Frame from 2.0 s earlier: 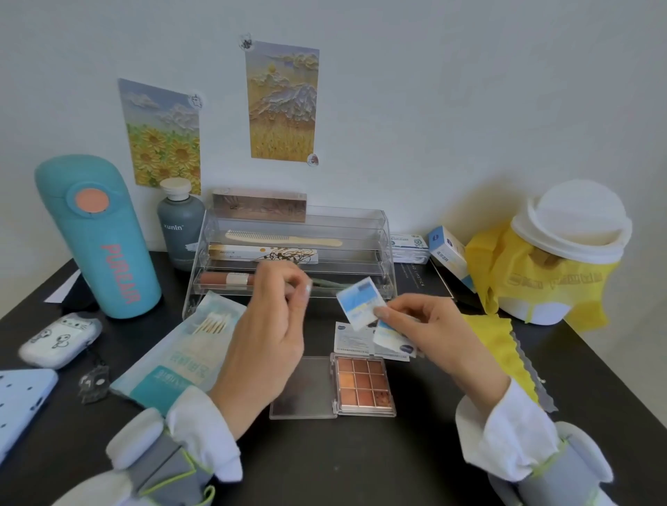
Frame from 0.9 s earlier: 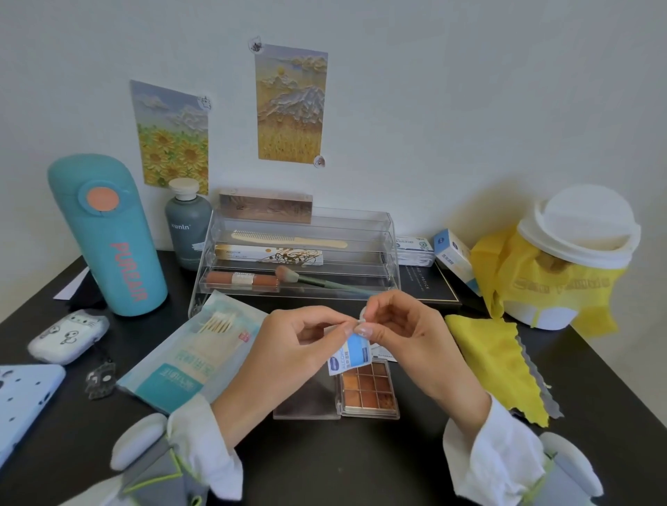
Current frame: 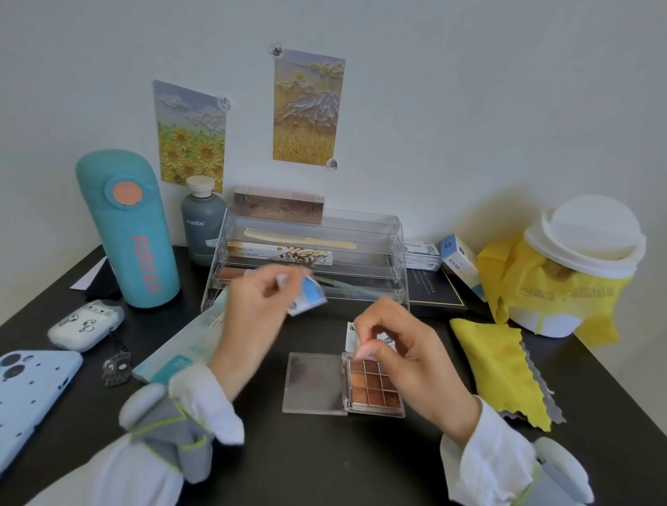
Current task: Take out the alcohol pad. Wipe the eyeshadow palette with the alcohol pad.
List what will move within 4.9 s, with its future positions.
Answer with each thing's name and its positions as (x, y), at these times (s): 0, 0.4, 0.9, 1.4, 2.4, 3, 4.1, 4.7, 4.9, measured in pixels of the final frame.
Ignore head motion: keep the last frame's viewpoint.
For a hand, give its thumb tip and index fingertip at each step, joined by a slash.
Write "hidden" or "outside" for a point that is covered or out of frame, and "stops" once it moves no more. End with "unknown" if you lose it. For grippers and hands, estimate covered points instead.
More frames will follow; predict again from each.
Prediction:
blue and white alcohol pad packet: (303, 294) (313, 294) (349, 324) (349, 328) (350, 331) (367, 330) hidden hidden hidden
small white alcohol pad: hidden hidden hidden hidden (367, 313) (360, 339) (378, 339) (365, 335) (363, 334)
left hand: (303, 276)/(313, 272) (308, 278)/(321, 274) (343, 307)/(354, 307) (350, 317)/(349, 317) (355, 322)/(358, 301) (362, 333)/(359, 328) (342, 402)/(341, 331) (350, 421)/(346, 336) (358, 420)/(354, 342)
right hand: (354, 344)/(365, 348) (401, 316)/(408, 316) (368, 318)/(359, 317) (362, 323)/(359, 321) (385, 310)/(381, 309) (371, 317)/(363, 308) (373, 328)/(372, 320) (359, 324)/(362, 312) (366, 322)/(362, 322)

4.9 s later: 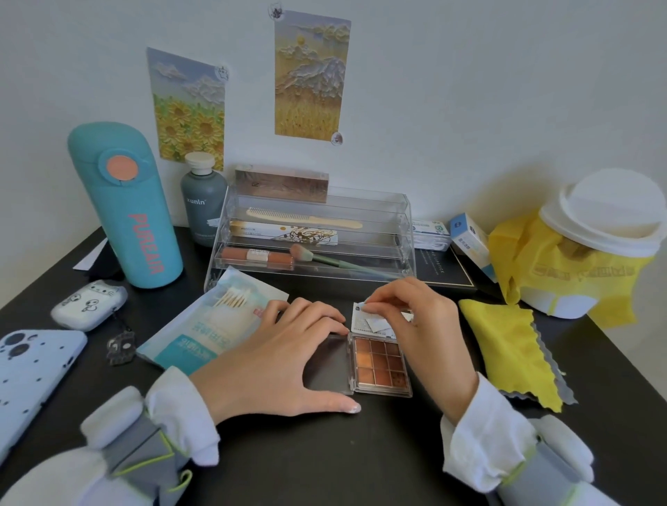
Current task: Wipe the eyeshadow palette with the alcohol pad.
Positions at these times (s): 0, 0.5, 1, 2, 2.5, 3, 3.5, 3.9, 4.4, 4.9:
small white alcohol pad: (369, 315) (346, 333) (344, 348) (401, 405) (411, 392) (402, 356) (429, 316) (394, 335) (346, 331) (407, 354)
nine-color eyeshadow palette with clear lid: (380, 365) (373, 367) (371, 374) (378, 370) (377, 369) (377, 370) (377, 370) (377, 370) (367, 372) (375, 371)
left hand: (364, 401)/(360, 323) (359, 395)/(350, 336) stops
right hand: (373, 302)/(369, 302) (352, 332)/(343, 316) (353, 350)/(351, 302) (407, 414)/(398, 361) (427, 406)/(419, 344) (414, 360)/(429, 289) (442, 310)/(434, 298) (399, 351)/(393, 332) (353, 338)/(347, 324) (414, 364)/(404, 354)

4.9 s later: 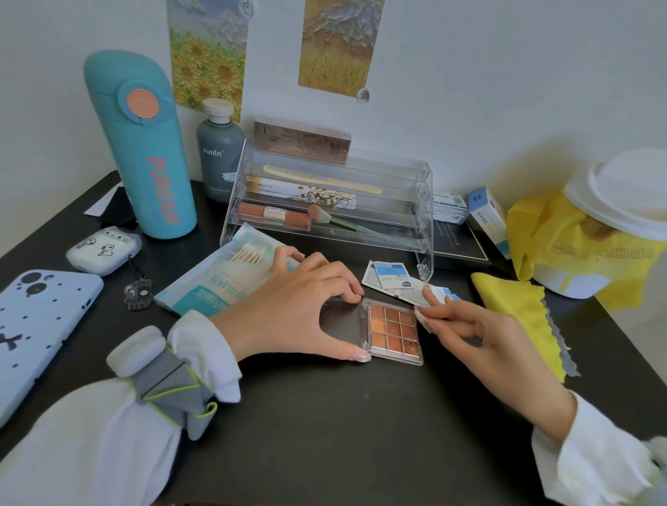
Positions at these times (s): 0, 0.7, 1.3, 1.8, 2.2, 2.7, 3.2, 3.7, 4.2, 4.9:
small white alcohol pad: (422, 319) (430, 359) (389, 276) (335, 315) (331, 327) (342, 327) (346, 319) (339, 315) (336, 320) (343, 316)
nine-color eyeshadow palette with clear lid: (393, 332) (394, 335) (398, 331) (381, 333) (377, 326) (377, 328) (377, 330) (381, 326) (388, 331) (378, 325)
left hand: (374, 353)/(365, 302) (377, 356)/(369, 303) (352, 364)/(362, 261) (340, 343)/(338, 290) (338, 346)/(332, 296) stops
right hand: (429, 329)/(418, 319) (441, 374)/(423, 359) (396, 279)/(387, 273) (360, 301)/(333, 305) (358, 309)/(332, 334) (360, 305)/(329, 314) (359, 291)/(341, 323) (346, 320)/(347, 324) (358, 292)/(353, 277) (364, 295)/(327, 313)

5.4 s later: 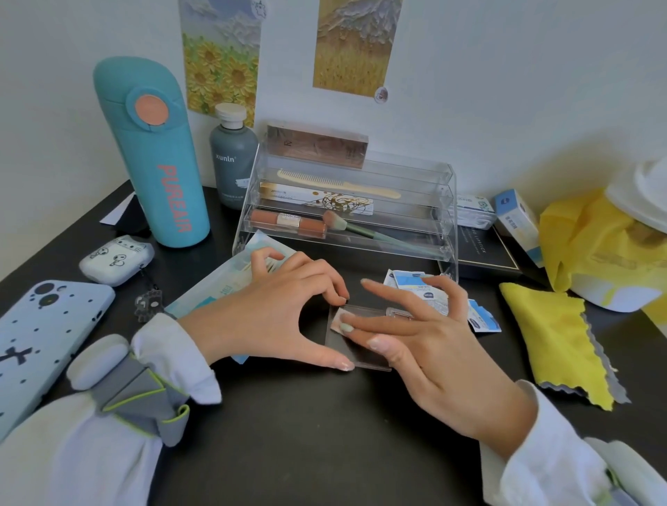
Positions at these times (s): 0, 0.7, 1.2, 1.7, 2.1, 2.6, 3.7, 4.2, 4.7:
small white alcohol pad: (343, 322) (335, 315) (373, 327) (371, 358) (368, 361) (337, 353) (335, 310) (371, 317) (334, 310)
nine-color eyeshadow palette with clear lid: (396, 339) (380, 334) (395, 336) (403, 346) (400, 346) (391, 335) (379, 338) (401, 340) (372, 333)
right hand: (377, 325)/(341, 325) (358, 321)/(331, 311) (380, 322)/(377, 345) (396, 310)/(360, 311) (396, 312)/(362, 307) (381, 322)/(345, 302) (365, 317)/(360, 261) (406, 293)/(410, 244) (365, 317)/(373, 254)

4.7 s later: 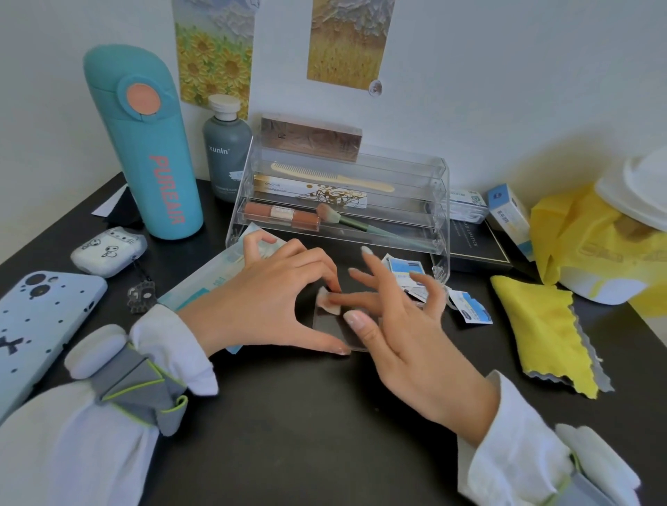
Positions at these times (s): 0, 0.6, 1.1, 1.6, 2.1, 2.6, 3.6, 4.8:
small white alcohol pad: (327, 300) (331, 327) (428, 271) (403, 289) (423, 263) hidden hidden hidden
nine-color eyeshadow palette with clear lid: (365, 323) (388, 325) (403, 321) (380, 315) (365, 317) (355, 320) (366, 316) (363, 310)
left hand: (355, 350)/(342, 295) (351, 342)/(338, 289) (330, 348)/(329, 293) (342, 305)/(344, 240) (363, 352)/(367, 266) (364, 344)/(366, 263) (364, 346)/(362, 273) (367, 341)/(362, 271)
right hand: (356, 306)/(366, 245) (345, 347)/(339, 295) (435, 271)/(432, 267) (415, 290)/(408, 289) (433, 268)/(428, 265) (356, 315)/(336, 285) (391, 336)/(356, 318) (384, 361)/(355, 315)

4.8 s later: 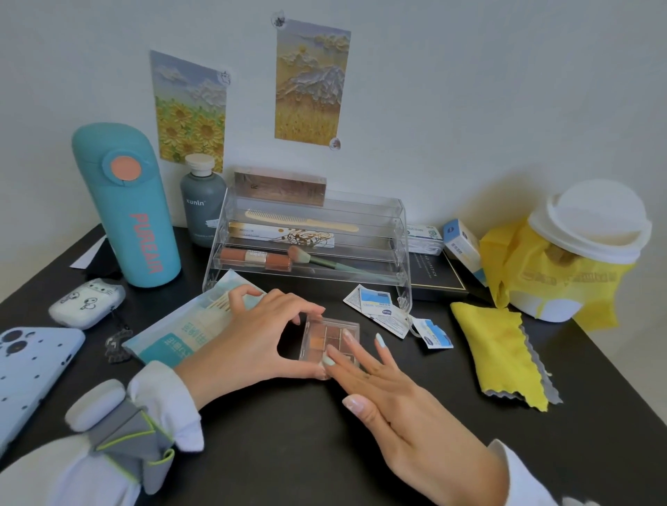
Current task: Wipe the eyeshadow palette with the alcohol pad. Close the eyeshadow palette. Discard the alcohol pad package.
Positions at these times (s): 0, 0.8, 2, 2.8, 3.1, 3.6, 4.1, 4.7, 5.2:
blue and white alcohol pad packet: (432, 334) (432, 334) (432, 334) (432, 334) (432, 334) (432, 334) (429, 329) (409, 310) (350, 314)
small white alcohol pad: hidden (348, 335) (345, 350) (345, 350) (345, 350) (352, 385) (421, 333) hidden hidden
nine-color eyeshadow palette with clear lid: (330, 343) (306, 297) (391, 225) (361, 231) stops
left hand: (335, 373)/(330, 307) (310, 333)/(293, 250) (291, 280)/(289, 258) (303, 296)/(310, 293) (301, 295)/(303, 294) (294, 290)/(300, 296) (294, 292)/(300, 299) (328, 311)/(333, 305) (342, 310)/(341, 302)
right hand: (347, 391)/(323, 349) (370, 346)/(342, 325) (399, 220)/(396, 219) (392, 225)/(385, 203) (351, 326)/(350, 315) (353, 381)/(355, 373) (423, 337)/(432, 326) (400, 307)/(410, 301) (387, 306)/(394, 303)

